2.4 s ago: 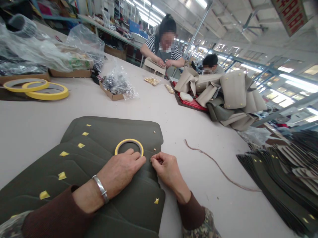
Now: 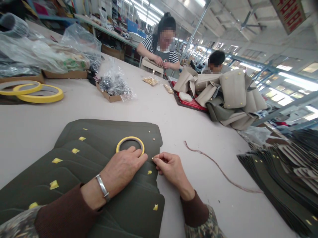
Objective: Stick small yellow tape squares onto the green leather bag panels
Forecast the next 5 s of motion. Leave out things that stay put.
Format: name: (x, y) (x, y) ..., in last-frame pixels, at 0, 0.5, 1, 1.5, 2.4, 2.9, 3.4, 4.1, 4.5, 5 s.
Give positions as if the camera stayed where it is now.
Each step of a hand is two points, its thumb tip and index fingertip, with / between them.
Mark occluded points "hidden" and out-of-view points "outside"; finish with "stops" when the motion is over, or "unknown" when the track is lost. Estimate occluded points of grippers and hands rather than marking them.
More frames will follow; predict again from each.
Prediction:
yellow tape roll: (130, 147) (130, 147) (128, 150) (135, 152) (130, 147) (128, 149) (127, 150) (133, 152) (133, 151) (134, 149)
small yellow tape square: hidden hidden hidden hidden (157, 154) (150, 160) (149, 160) (143, 170) stops
left hand: (139, 162)/(140, 164) (139, 161)/(140, 163) (140, 160)/(140, 164) (145, 163)/(151, 154) (137, 161)/(141, 164) (135, 164)/(138, 168) (135, 164)/(138, 168) (142, 161)/(150, 151) (142, 160)/(144, 161) (142, 158)/(143, 161)
right hand: (155, 159)/(153, 162) (156, 157)/(157, 155) (152, 163)/(151, 167) (153, 163)/(148, 160) (156, 153)/(156, 155) (153, 161)/(150, 163) (153, 162)/(151, 165) (150, 160)/(146, 157) (151, 161)/(147, 163) (152, 153)/(153, 155)

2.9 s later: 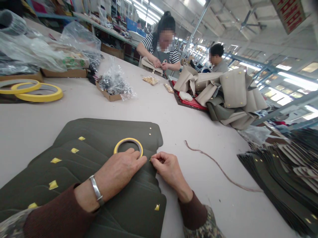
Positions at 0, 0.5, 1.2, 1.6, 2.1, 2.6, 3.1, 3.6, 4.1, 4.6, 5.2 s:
yellow tape roll: (129, 149) (128, 149) (134, 151) (133, 150) (135, 148) (129, 144) (128, 146) (130, 142) (133, 147) (129, 142) (126, 141)
small yellow tape square: (151, 159) (150, 159) (143, 169) stops
left hand: (136, 164)/(139, 167) (136, 163)/(139, 167) (143, 161)/(151, 151) (143, 159)/(145, 160) (143, 157)/(144, 161) (138, 158)/(140, 161) (136, 158)/(139, 161) (137, 153)/(139, 156) (141, 156)/(146, 150) (138, 149)/(140, 154) (132, 153)/(137, 156)
right hand: (153, 160)/(151, 162) (154, 161)/(152, 164) (151, 159)/(147, 157) (152, 160)/(148, 163) (153, 152)/(154, 154) (151, 154)/(149, 157) (152, 154)/(151, 156) (149, 162)/(147, 166) (148, 156)/(142, 157) (147, 150)/(145, 153) (151, 144)/(149, 147)

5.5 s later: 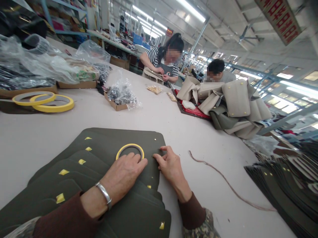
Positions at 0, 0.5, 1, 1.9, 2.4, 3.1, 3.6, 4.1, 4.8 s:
yellow tape roll: (130, 155) (128, 154) (134, 155) (132, 150) (131, 150) (133, 151) (137, 155) (135, 153) (129, 152)
small yellow tape square: (154, 156) (153, 162) (151, 170) (151, 170) (151, 170) hidden hidden hidden hidden
left hand: (138, 166)/(141, 169) (138, 164)/(140, 167) (144, 164)/(150, 154) (141, 160)/(142, 163) (140, 161)/(141, 164) (142, 161)/(143, 165) (146, 163)/(152, 152) (144, 162)/(145, 163) (136, 163)/(139, 166)
right hand: (157, 155)/(157, 151) (154, 156)/(153, 158) (153, 162)/(150, 159) (159, 156)/(159, 158) (157, 160)/(155, 163) (156, 161)/(154, 164) (154, 162)/(150, 160) (154, 163)/(149, 165) (158, 155)/(158, 157)

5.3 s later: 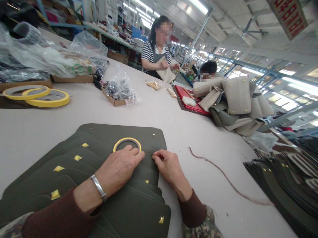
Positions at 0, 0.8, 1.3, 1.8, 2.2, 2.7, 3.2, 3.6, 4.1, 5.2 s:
yellow tape roll: (127, 149) (133, 148) (135, 151) (138, 150) (130, 146) (130, 145) (129, 146) (135, 150) (136, 150) (131, 149)
small yellow tape square: (153, 157) (151, 163) (151, 163) (151, 164) (151, 164) (151, 164) hidden hidden hidden hidden
small yellow tape square: hidden hidden hidden (157, 151) (154, 151) (154, 151) (154, 157) (154, 163) stops
left hand: (135, 160)/(137, 164) (140, 157)/(145, 157) (144, 159)/(149, 153) (144, 159)/(146, 163) (139, 158)/(141, 160) (138, 156)/(141, 158) (141, 154)/(141, 157) (144, 155)/(150, 150) (144, 157)/(149, 152) (136, 162)/(140, 167)
right hand: (155, 157)/(152, 157) (154, 162)/(152, 166) (152, 159)/(147, 161) (156, 151)/(156, 153) (155, 151)/(155, 155) (157, 149)/(157, 147) (156, 151)/(153, 153) (156, 156)/(152, 156) (153, 157)/(149, 160) (159, 143)/(160, 147)

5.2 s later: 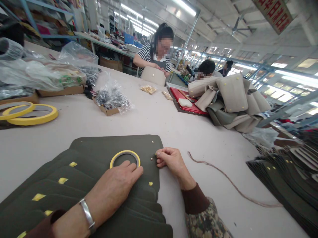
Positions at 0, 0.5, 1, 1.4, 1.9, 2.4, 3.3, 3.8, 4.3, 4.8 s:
yellow tape roll: (125, 163) (124, 162) (124, 162) (126, 159) (127, 157) (128, 159) (127, 153) (129, 156) stops
small yellow tape square: (156, 154) (150, 160) (151, 159) hidden hidden hidden (149, 183) stops
small yellow tape square: hidden hidden hidden hidden hidden hidden (158, 155) (155, 170) (156, 170) hidden
left hand: (131, 176)/(136, 181) (133, 175)/(136, 180) (133, 174)/(136, 179) (133, 170)/(138, 173) (138, 168)/(143, 155) (139, 165)/(141, 168) (140, 160)/(141, 163) (141, 164)/(141, 168) stops
right hand: (155, 153)/(157, 156) (153, 160)/(151, 163) (155, 156)/(154, 158) (151, 159)/(149, 162) (147, 165)/(143, 162) (148, 166)/(144, 168) (159, 154)/(160, 157) (157, 169)/(157, 172) (158, 168)/(158, 168) (153, 168)/(156, 177)

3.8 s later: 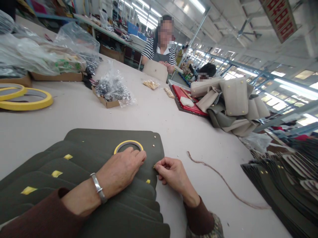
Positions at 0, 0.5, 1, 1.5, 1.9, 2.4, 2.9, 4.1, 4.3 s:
yellow tape roll: (129, 151) (128, 151) (130, 153) (133, 151) (134, 152) (130, 149) (130, 150) (135, 152) (135, 151)
left hand: (141, 161)/(141, 164) (141, 162)/(141, 165) (142, 160)/(144, 164) (142, 162)/(151, 149) (143, 160)/(144, 163) (138, 159)/(141, 162) (135, 162)/(140, 166) (145, 160)/(152, 149) (145, 159)/(151, 151)
right hand: (156, 166)/(156, 170) (158, 165)/(158, 165) (153, 166)/(155, 175) (152, 163)/(147, 161) (154, 162)/(149, 164) (158, 150)/(158, 152) (156, 150)/(153, 152) (154, 158)/(150, 155) (152, 159)/(147, 158)

